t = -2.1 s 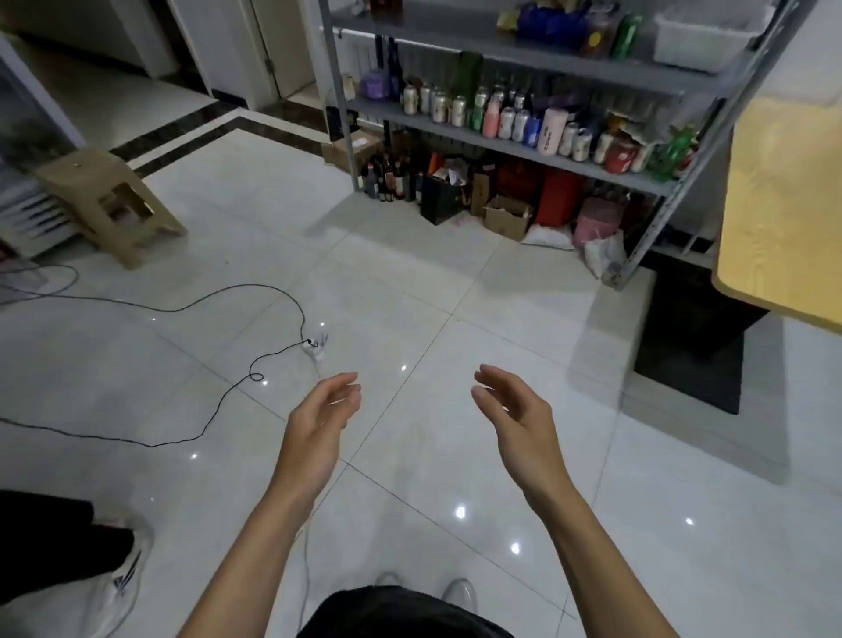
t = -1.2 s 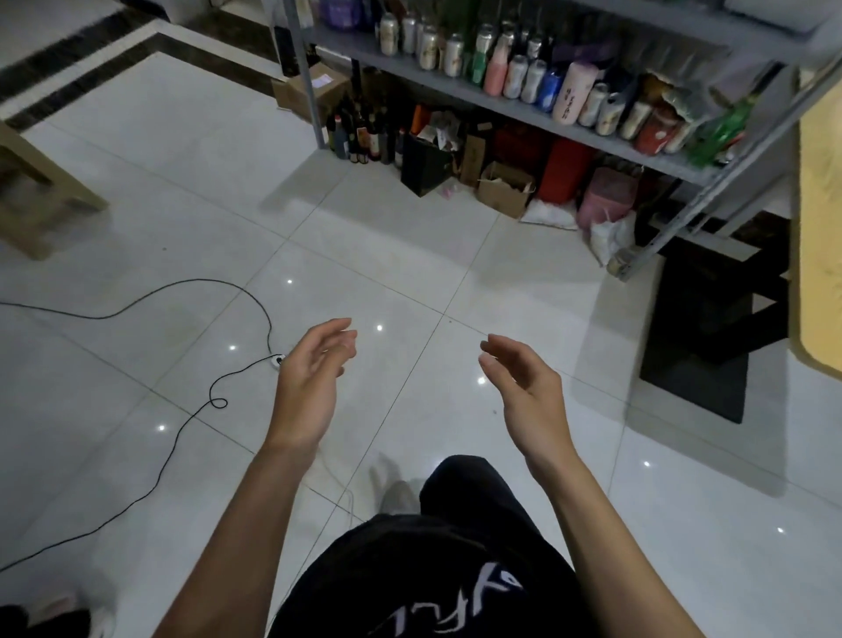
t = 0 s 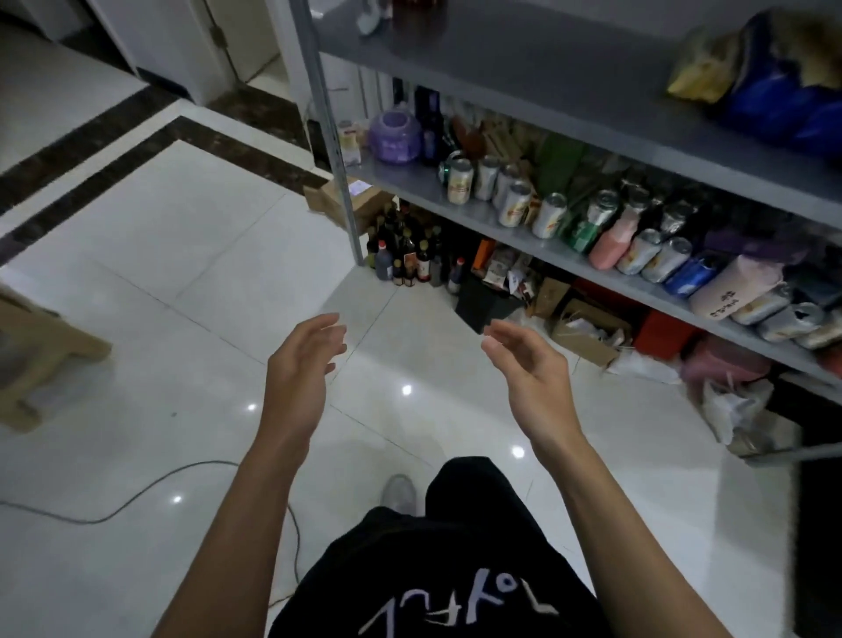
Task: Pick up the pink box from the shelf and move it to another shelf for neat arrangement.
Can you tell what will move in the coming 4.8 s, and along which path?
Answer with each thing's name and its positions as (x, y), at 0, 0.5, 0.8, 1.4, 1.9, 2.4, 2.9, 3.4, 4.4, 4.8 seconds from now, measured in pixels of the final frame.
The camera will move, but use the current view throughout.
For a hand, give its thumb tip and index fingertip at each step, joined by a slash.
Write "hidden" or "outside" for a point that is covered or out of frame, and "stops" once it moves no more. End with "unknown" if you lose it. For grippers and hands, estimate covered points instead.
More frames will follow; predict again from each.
left hand: (337, 330)/(345, 313) (317, 164)/(322, 156) (315, 79)/(321, 73) outside outside outside outside outside outside outside
right hand: (487, 337)/(485, 318) (418, 149)/(419, 144) (405, 82)/(407, 78) outside outside outside outside outside outside outside

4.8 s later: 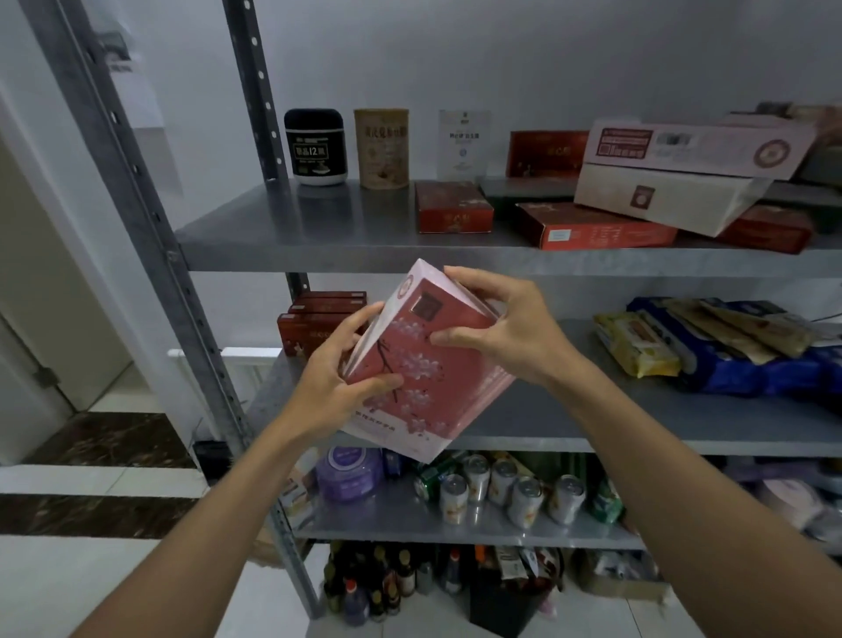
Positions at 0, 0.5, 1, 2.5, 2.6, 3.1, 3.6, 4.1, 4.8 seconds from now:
pink cherry blossom box: (424, 362) (462, 395) (704, 584) outside outside outside outside outside outside
left hand: (406, 375)/(386, 299) (430, 400)/(406, 347) (555, 522)/(556, 490) outside outside outside outside outside outside
right hand: (430, 340)/(441, 267) (478, 421)/(494, 372) (683, 598)/(746, 580) outside outside outside outside outside outside

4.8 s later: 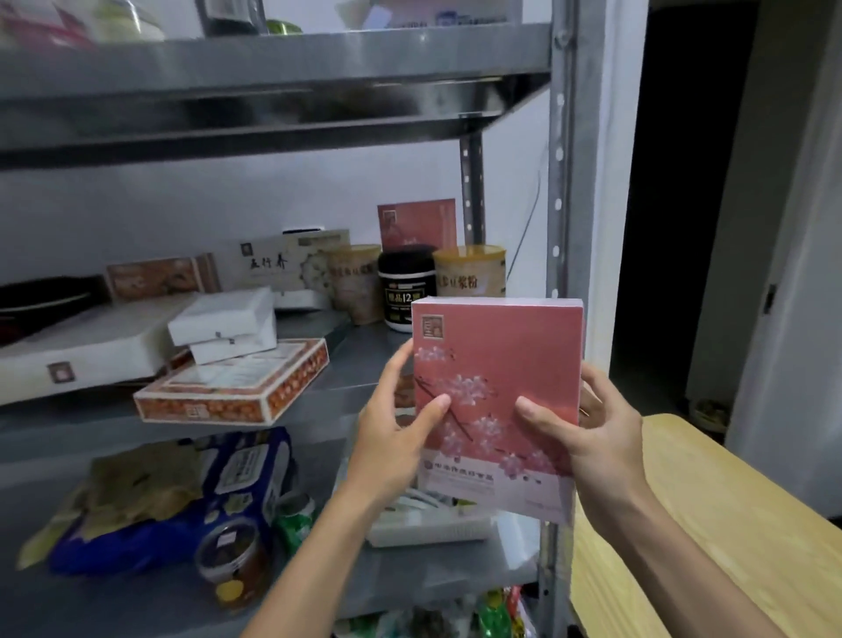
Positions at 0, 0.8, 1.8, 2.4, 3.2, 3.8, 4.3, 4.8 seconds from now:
pink cherry blossom box: (497, 403) (546, 399) (506, 379) (479, 298) (480, 272) (467, 270) (479, 263) (474, 259)
yellow-lidded soy milk powder can: (470, 276) (473, 294) (375, 319) stops
left hand: (447, 392)/(417, 335) (492, 272)/(458, 240) (391, 289)/(358, 262) (390, 289)/(366, 262) (387, 292)/(368, 264) (380, 244)/(378, 244) (400, 241)/(395, 238) (426, 250)/(419, 233)
right hand: (518, 408)/(547, 358) (562, 395)/(592, 354) (517, 371)/(555, 334) (482, 273)/(533, 249) (459, 270)/(511, 255) (451, 269)/(495, 246) (467, 259)/(507, 240) (464, 259)/(502, 247)

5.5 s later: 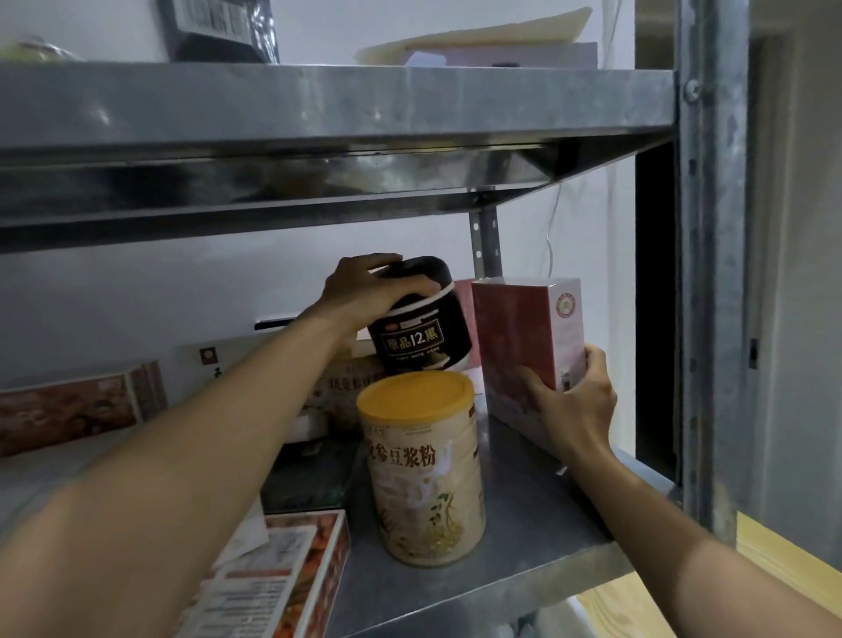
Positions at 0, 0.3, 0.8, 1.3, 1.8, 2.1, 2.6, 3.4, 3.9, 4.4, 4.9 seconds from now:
pink cherry blossom box: (526, 362) (524, 363) (517, 361) (514, 364) (511, 360) (492, 362) (454, 356) (447, 344) stops
black can with white band: (417, 320) (351, 316) (272, 396) (301, 408) (304, 428) stops
left hand: (442, 282)/(408, 258) (372, 265)/(341, 244) (302, 353)/(274, 313) (333, 366)/(312, 320) (327, 362)/(333, 346) (370, 324)/(368, 309) (409, 327)/(419, 282) (406, 321)/(420, 284) stops
right hand: (520, 362)/(566, 342) (516, 362)/(567, 343) (508, 362)/(556, 343) (510, 359)/(554, 343) (505, 355)/(549, 342) (490, 358)/(530, 341) (477, 357)/(490, 335) (454, 381)/(479, 329) (455, 379)/(473, 327) (453, 378)/(464, 346) (454, 379)/(461, 357)

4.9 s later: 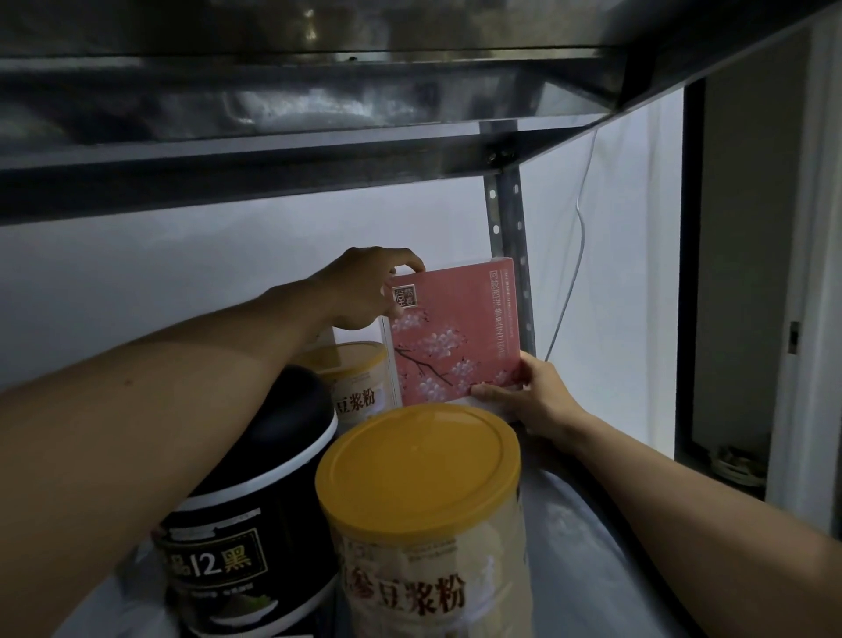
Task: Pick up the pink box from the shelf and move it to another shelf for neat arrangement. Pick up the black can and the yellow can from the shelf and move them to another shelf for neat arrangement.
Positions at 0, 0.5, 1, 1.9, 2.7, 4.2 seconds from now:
pink cherry blossom box: (454, 342) (454, 343) (453, 345) (451, 312) stops
left hand: (401, 315)/(421, 270) (403, 312)/(423, 267) (409, 301)/(416, 258) (358, 254)/(342, 234) unknown
right hand: (472, 392)/(479, 361) (472, 391)/(480, 361) (471, 371)/(484, 350) (497, 324)/(528, 297) unknown

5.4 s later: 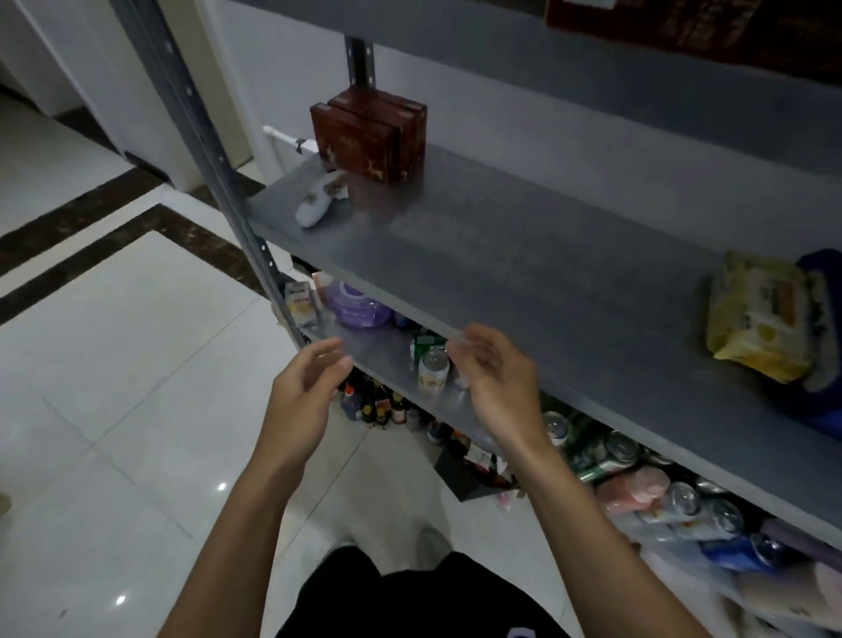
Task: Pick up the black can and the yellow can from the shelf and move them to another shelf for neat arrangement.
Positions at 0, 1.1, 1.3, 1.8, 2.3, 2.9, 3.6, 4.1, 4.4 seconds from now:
shrink-wrapped pink cherry blossom box: outside outside outside outside outside outside outside (824, 160) outside
left hand: (345, 352)/(347, 337) outside outside outside unknown

